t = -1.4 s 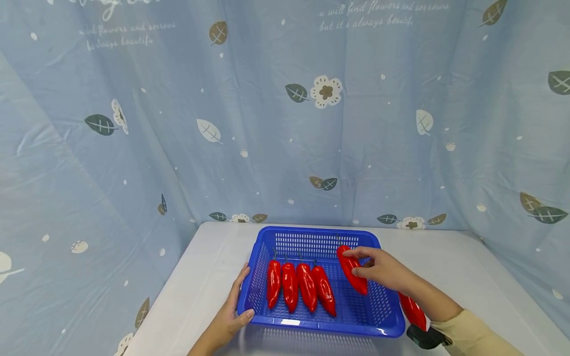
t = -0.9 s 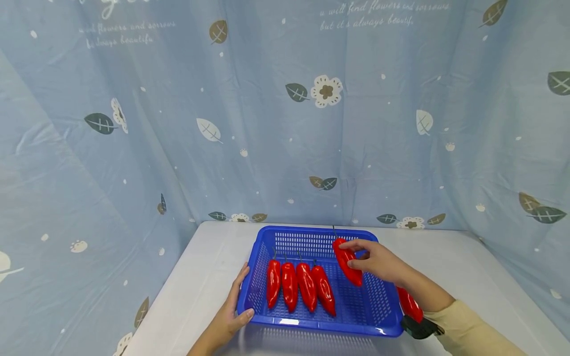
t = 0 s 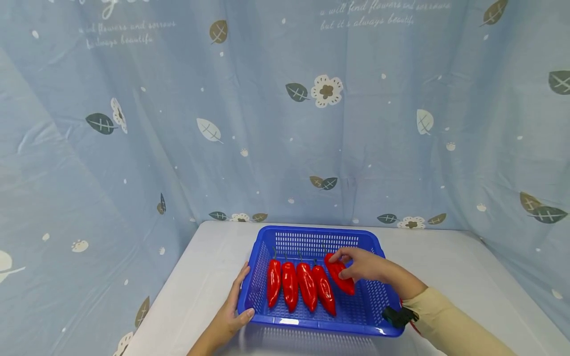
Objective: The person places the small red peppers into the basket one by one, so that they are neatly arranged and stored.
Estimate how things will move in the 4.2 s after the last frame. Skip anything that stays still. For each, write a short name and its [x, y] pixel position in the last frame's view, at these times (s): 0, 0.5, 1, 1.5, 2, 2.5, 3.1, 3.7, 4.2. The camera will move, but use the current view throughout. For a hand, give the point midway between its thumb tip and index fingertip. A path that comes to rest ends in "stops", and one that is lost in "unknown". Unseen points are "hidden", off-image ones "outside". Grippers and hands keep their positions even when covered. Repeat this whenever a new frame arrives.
small red pepper: [340, 274] [337, 281] [335, 285] stops
right hand: [334, 275] [331, 281] [329, 286] [328, 285] [332, 278] [339, 268] [352, 263] [370, 264] [386, 266]

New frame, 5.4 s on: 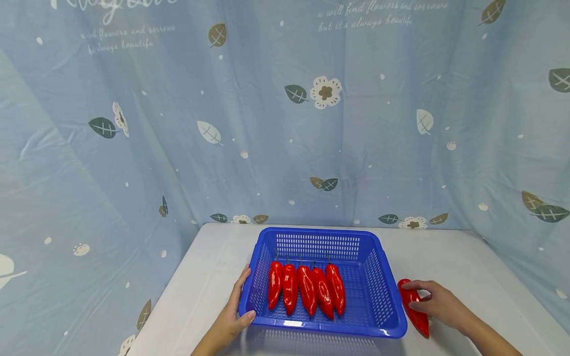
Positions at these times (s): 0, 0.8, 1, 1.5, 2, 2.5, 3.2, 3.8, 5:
small red pepper: [415, 308] [434, 301] [434, 302] [434, 301] [431, 300] [430, 298] [430, 294] [426, 291] [390, 279]
right hand: [407, 299] [430, 297] [430, 297] [430, 296] [427, 294] [424, 293] [425, 288] [422, 281] [385, 271]

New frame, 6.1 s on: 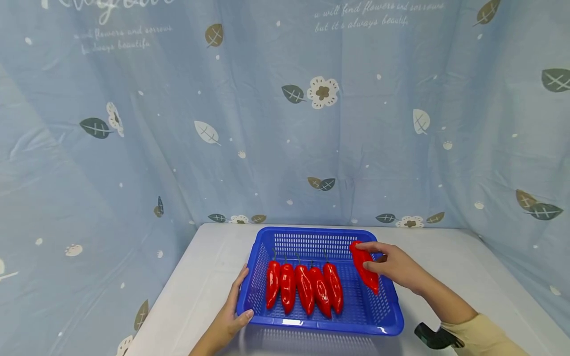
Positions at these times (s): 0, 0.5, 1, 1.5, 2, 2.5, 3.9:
small red pepper: [364, 266] [358, 260] [350, 261] [347, 266] [347, 272] [346, 278] [346, 284]
right hand: [359, 260] [352, 254] [345, 255] [341, 261] [341, 268] [339, 273] [338, 280]

